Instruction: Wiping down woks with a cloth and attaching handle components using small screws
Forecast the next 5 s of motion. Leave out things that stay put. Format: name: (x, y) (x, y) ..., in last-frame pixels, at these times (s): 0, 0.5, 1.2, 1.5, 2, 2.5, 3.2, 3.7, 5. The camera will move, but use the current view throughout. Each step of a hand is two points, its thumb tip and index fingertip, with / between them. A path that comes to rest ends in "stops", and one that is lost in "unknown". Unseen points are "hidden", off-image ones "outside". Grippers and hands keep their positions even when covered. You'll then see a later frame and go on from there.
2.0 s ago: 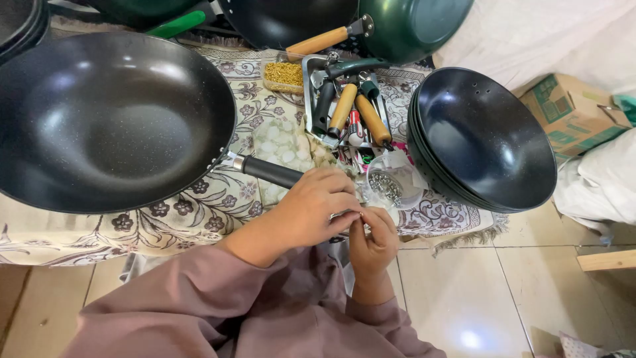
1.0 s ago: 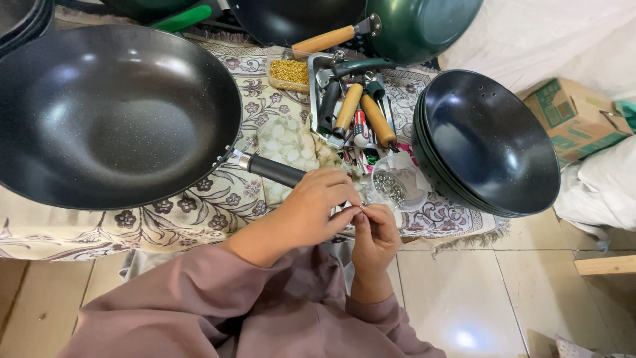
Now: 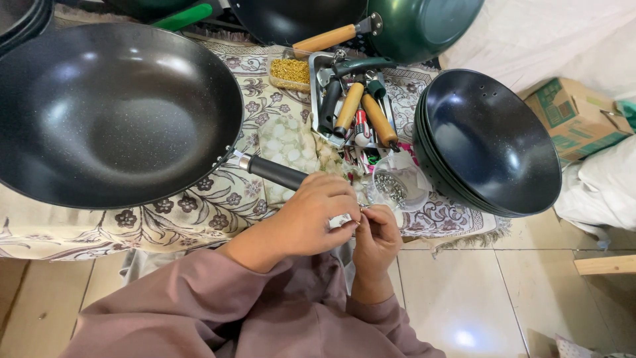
left hand: (356, 222)/(353, 218) (353, 218)/(351, 217) (349, 213)/(344, 211) (349, 212)/(343, 210) (356, 208)/(345, 211) (349, 212)/(346, 211) stops
right hand: (358, 213)/(364, 211) (357, 213)/(363, 212) (355, 214)/(359, 213) (356, 215)/(359, 214) (355, 215)/(357, 215) (355, 215)/(357, 214) (350, 217)/(355, 213) stops

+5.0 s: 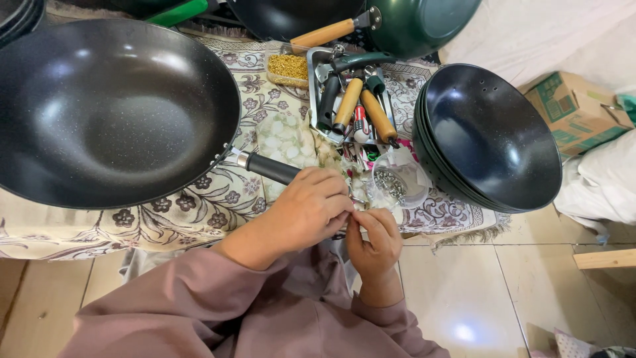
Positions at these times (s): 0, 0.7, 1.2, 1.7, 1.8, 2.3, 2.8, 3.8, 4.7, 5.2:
black speckled wok with dark handle: (114, 115) (114, 116) (116, 114) (118, 112) (118, 114) (120, 113) (119, 113) (121, 113) (102, 121) (98, 120)
small green and white hang tag: hidden hidden hidden hidden hidden hidden hidden hidden (344, 224) (366, 239)
left hand: (349, 208)/(344, 208) (351, 211)/(343, 207) (352, 212)/(344, 207) (362, 210)/(351, 210) (358, 211)/(350, 210) (341, 219)/(344, 211) (345, 218)/(342, 212) (339, 205)/(343, 199) (316, 226)/(320, 222) (313, 229)/(318, 225)
right hand: (353, 210)/(353, 213) (351, 214)/(350, 215) (352, 217)/(351, 218) (351, 217)/(350, 219) (351, 218)/(350, 222) (351, 221)/(352, 223) (357, 220)/(356, 224) (375, 220)/(373, 218) (340, 229)/(342, 225) (369, 241)/(361, 239)

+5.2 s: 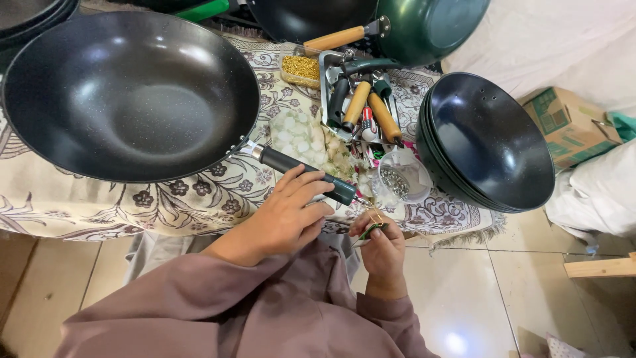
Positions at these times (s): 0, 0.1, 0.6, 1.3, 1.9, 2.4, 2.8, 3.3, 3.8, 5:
black speckled wok with dark handle: (133, 98) (134, 98) (132, 95) (113, 89) (153, 102) (155, 103) (166, 101) (158, 101) (175, 107) (127, 96)
pale green patterned cloth: (306, 140) (306, 140) (306, 140) (306, 140) (306, 140) (306, 140) (305, 136) (315, 151) (336, 126) (189, 105)
small green and white hang tag: (372, 231) (367, 233) (352, 216) (367, 147) (367, 147) (367, 147) (367, 147) (367, 147) hidden hidden
left hand: (325, 215)/(330, 211) (325, 216)/(329, 211) (318, 217)/(322, 213) (195, 181)/(190, 176) (78, 151)/(69, 143) (49, 119)/(32, 89) (51, 113)/(32, 82) (50, 116)/(27, 80) (94, 142)/(49, 97) (79, 135)/(42, 98)
right hand: (376, 231)/(368, 229) (372, 232)/(364, 230) (365, 223)/(366, 211) (310, 192)/(319, 179) (353, 116)/(357, 98) (274, 183)/(284, 147) (290, 164)/(289, 147) (327, 146)/(324, 135) (375, 92)/(365, 86) (193, 136)/(183, 106)

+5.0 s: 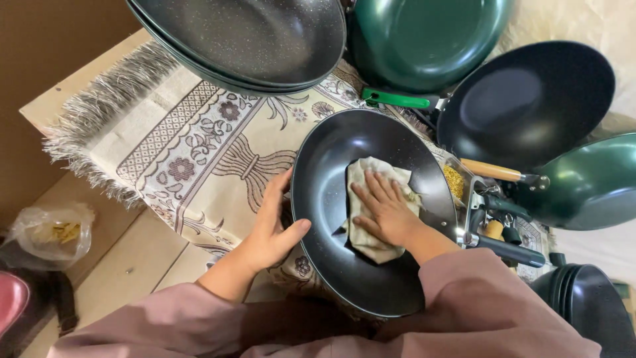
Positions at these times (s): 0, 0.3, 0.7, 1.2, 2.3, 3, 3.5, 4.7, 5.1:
black speckled wok with dark handle: (373, 213) (371, 212) (369, 205) (370, 207) (379, 221) (389, 221) stops
pale green patterned cloth: (380, 209) (336, 167) (326, 233) (405, 166) (419, 247) (392, 249) (476, 188) (503, 259) (453, 165)
left hand: (309, 222)/(291, 168) (308, 225)/(290, 169) (308, 227)/(289, 176) (308, 229)/(290, 174) (313, 232)/(295, 176) (315, 230)/(299, 171) (319, 228)/(304, 176) stops
right hand: (352, 221)/(352, 186) (311, 182)/(324, 143) (323, 267)/(309, 230) (375, 182)/(386, 151) (375, 262)/(374, 223) (338, 273)/(322, 233) (399, 205)/(399, 172) (408, 282)/(390, 246) (372, 180)/(375, 147)

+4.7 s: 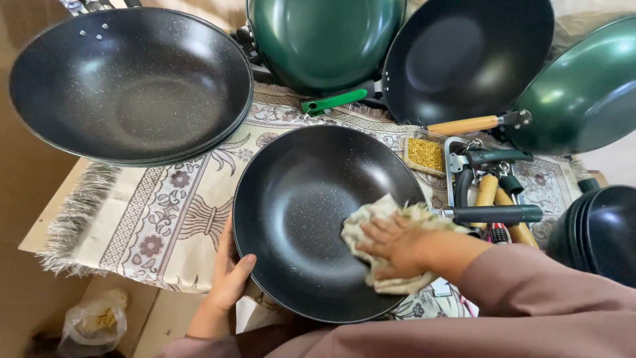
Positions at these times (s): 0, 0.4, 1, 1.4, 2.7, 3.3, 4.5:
pale green patterned cloth: (393, 244) (345, 160) (292, 269) (391, 248) (361, 286) (332, 169) (376, 211)
left hand: (252, 255)/(234, 212) (248, 259)/(233, 215) (256, 257)/(233, 217) (256, 263)/(230, 216) (249, 269)/(233, 218) (256, 265)/(229, 214) (254, 262)/(229, 215)
right hand: (369, 277)/(354, 245) (322, 187)/(310, 158) (275, 291)/(254, 255) (367, 279)/(358, 245) (349, 319)/(330, 293) (303, 192)/(298, 162) (352, 240)/(345, 204)

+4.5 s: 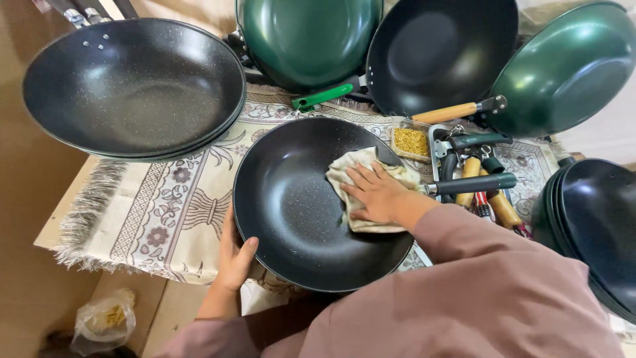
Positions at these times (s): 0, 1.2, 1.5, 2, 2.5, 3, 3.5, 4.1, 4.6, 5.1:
black speckled wok with dark handle: (324, 204) (323, 210) (302, 210) (298, 212) (298, 211) (294, 209) (293, 210) (292, 215) (304, 230) (322, 246)
pale green patterned cloth: (370, 189) (449, 211) (424, 206) (470, 212) (442, 207) (433, 199) (460, 197) (438, 187) (411, 223) (433, 234)
small green and white hang tag: hidden hidden hidden hidden (496, 236) (496, 236) (496, 236) (496, 236) (470, 171) (433, 134)
left hand: (258, 236)/(232, 195) (240, 225)/(243, 204) (209, 228)/(213, 204) (211, 229)/(213, 207) (210, 232)/(213, 211) (210, 236)/(211, 216) (208, 236)/(212, 218) (210, 250)/(212, 233) (234, 283)/(230, 272) (225, 258)/(223, 236)
right hand: (349, 218)/(341, 185) (458, 227)/(445, 211) (417, 205)/(410, 203) (475, 219)/(475, 214) (441, 203)/(440, 200) (422, 207)/(426, 191) (451, 199)/(459, 191) (441, 195)/(435, 176) (431, 250)/(429, 220) (408, 254)/(416, 228)

